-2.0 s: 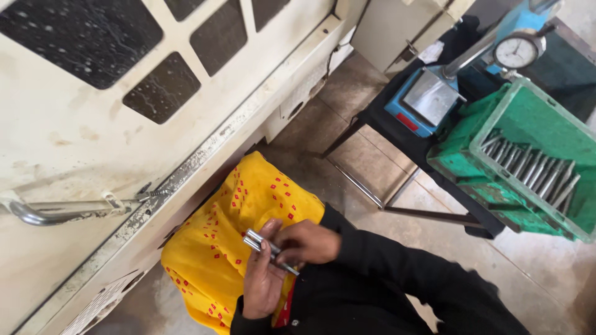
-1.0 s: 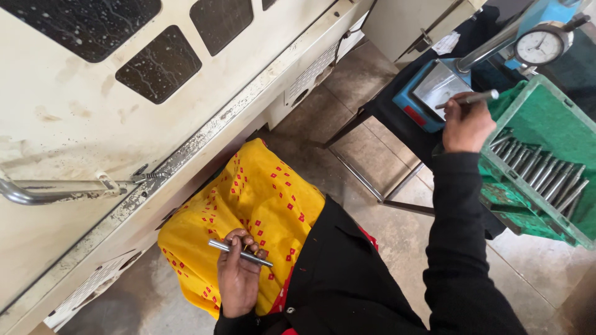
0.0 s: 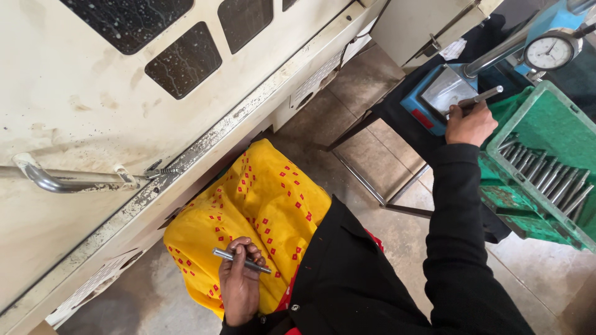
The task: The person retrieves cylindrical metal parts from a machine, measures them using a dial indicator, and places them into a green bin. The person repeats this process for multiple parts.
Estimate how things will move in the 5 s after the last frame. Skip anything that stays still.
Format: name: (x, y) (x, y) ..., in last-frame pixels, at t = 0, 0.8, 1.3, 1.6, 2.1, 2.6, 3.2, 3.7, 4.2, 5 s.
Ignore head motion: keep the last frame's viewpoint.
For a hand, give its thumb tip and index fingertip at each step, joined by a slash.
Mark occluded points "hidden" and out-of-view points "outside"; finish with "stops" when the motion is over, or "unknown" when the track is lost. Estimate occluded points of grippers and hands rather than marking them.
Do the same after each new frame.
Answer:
shiny steel pin: (475, 100) (481, 89) (481, 88) (478, 88) (478, 88) (475, 89) (470, 95) (469, 96) (469, 98) (474, 92)
right hand: (453, 109)/(464, 108) (458, 95)/(470, 95) (458, 94)/(469, 93) (457, 94)/(469, 93) (455, 94)/(467, 94) (453, 95)/(464, 95) (446, 102)/(457, 103) (445, 103)/(456, 103) (446, 106)/(456, 107) (449, 100)/(459, 100)

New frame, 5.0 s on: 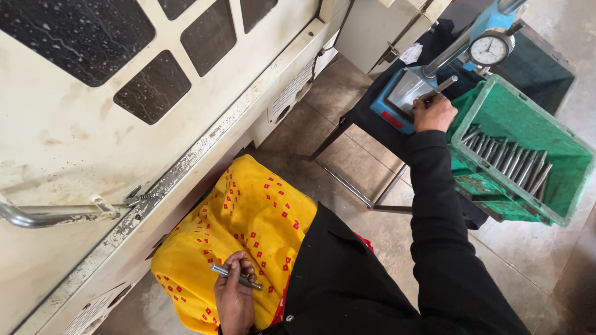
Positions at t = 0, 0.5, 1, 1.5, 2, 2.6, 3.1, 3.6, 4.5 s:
shiny steel pin: (435, 91) (437, 87) (439, 86) (439, 84) (440, 99) (384, 115) (391, 111) (400, 116) (432, 101)
shiny steel pin: (237, 277) (236, 277) (237, 275) (237, 276) (236, 275) (241, 279) (162, 312) outside outside
left hand: (235, 262)/(242, 254) (234, 261)/(242, 253) (235, 260)/(242, 252) (235, 259)/(243, 251) (235, 260)/(243, 252) (239, 264)/(247, 254) (154, 292)/(161, 285) (86, 334)/outside (110, 331)/(116, 330)
right hand: (414, 100)/(423, 100) (417, 95)/(428, 94) (418, 93)/(428, 93) (417, 92)/(426, 92) (424, 94)/(423, 95) (383, 121)/(387, 117) (388, 120)/(394, 108) (394, 116)/(398, 113) (415, 109)/(425, 108)

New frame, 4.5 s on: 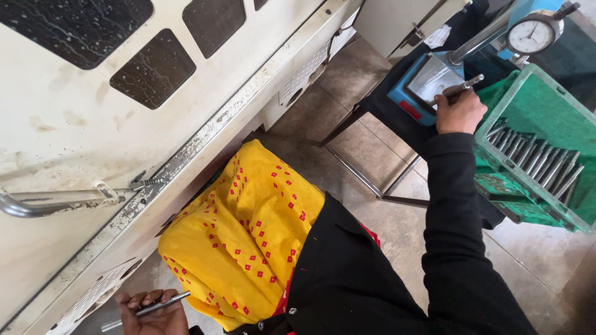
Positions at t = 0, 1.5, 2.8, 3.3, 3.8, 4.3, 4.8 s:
shiny steel pin: (456, 90) (466, 74) (291, 193) (267, 223) (287, 205) (270, 229) (277, 224)
shiny steel pin: (146, 311) (156, 302) (252, 236) (254, 225) (272, 214) (266, 236) (271, 230)
left hand: (120, 305)/(126, 305) (132, 296)/(137, 290) (234, 229)/(248, 213) (249, 218)/(254, 204) (276, 239)/(266, 214) (241, 229)/(254, 217) (258, 223)/(279, 214)
right hand: (436, 97)/(448, 97) (447, 82)/(457, 80) (300, 187)/(284, 180) (274, 228)/(265, 214) (290, 196)/(290, 195) (274, 245)/(263, 234) (278, 239)/(274, 245)

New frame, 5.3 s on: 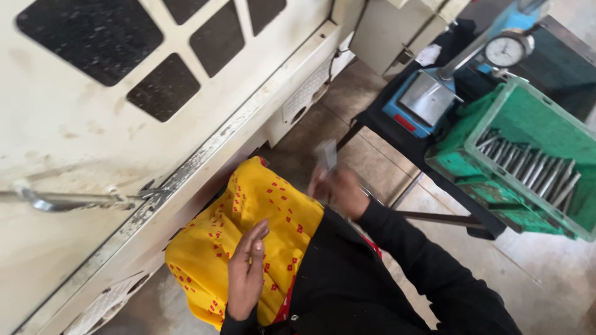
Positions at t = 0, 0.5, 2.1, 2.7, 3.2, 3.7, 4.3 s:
shiny steel pin: (331, 164) (382, 157) (244, 265) (252, 262) (240, 236) (247, 232) (267, 218)
shiny steel pin: (323, 166) (376, 159) (239, 272) (247, 268) (235, 243) (244, 242) (257, 240)
small flat metal snap gauge: hidden hidden hidden hidden (240, 246) (247, 240) (241, 261)
left hand: (261, 241)/(265, 223) (268, 237)/(275, 221) (224, 261)/(231, 254) (234, 257)/(240, 250) (223, 250)/(242, 226) (243, 242)/(243, 229) (222, 254)/(237, 245)
right hand: (322, 177)/(316, 179) (364, 173)/(361, 171) (444, 92)/(447, 93) (453, 91)/(450, 89) (261, 254)/(250, 255) (259, 242)/(246, 229) (271, 235)/(266, 234)

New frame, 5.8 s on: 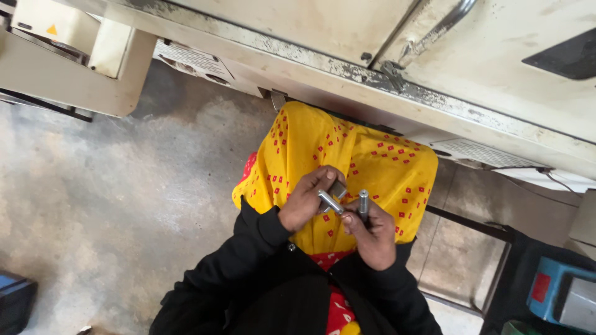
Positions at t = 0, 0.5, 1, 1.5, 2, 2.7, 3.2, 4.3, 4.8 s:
shiny steel pin: (363, 206) (359, 200) (356, 206) (341, 223) (344, 198) (347, 198) (345, 230) (476, 299) hidden
shiny steel pin: (333, 205) (338, 212) (332, 210) (329, 228) (330, 193) (323, 201) (328, 228) (477, 291) hidden
small flat metal snap gauge: (332, 194) (337, 206) (335, 209) (333, 198) (319, 200) (328, 200) (317, 191) (308, 163) (315, 161)
left hand: (331, 171)/(342, 184) (338, 181)/(352, 196) (337, 184)/(349, 199) (329, 179)/(336, 188) (319, 170)/(329, 182) (330, 176)/(337, 191) (317, 162)/(321, 178) (308, 146)/(320, 144) (315, 149)/(323, 147)
right hand: (345, 216)/(345, 213) (352, 216)/(341, 222) (341, 217)/(340, 214) (323, 219)/(338, 217) (335, 209)/(335, 199) (331, 211)/(331, 206) (321, 219)/(344, 223) (481, 291)/(480, 285) outside

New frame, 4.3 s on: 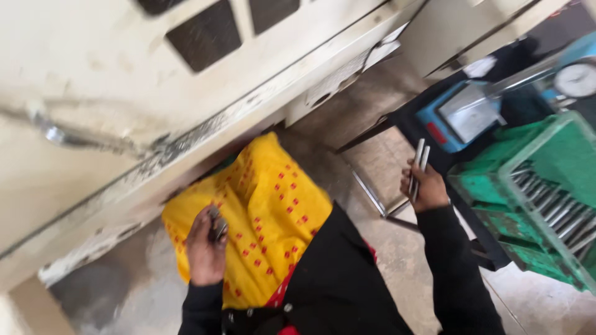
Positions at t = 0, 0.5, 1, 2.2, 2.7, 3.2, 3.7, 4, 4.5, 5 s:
small flat metal snap gauge: (218, 226) (223, 218) (220, 225) (240, 220) (240, 221) (242, 224) (246, 225) (245, 224) (248, 223) (254, 219)
left hand: (203, 218)/(211, 205) (212, 212)/(218, 202) (209, 220)/(214, 209) (228, 213)/(235, 203) (230, 214)/(237, 204) (231, 218)/(239, 208) (235, 219)/(241, 210) (234, 219)/(240, 210) (237, 218)/(243, 208) (244, 213)/(251, 202)
right hand: (417, 163)/(413, 159) (589, 91)/(583, 85) (564, 131)/(577, 131) (501, 162)/(529, 150) (516, 151)/(521, 148) (531, 155)/(532, 147) (533, 155)/(541, 147) (537, 149)/(549, 140) (563, 140)/(565, 138) (448, 173)/(435, 160)

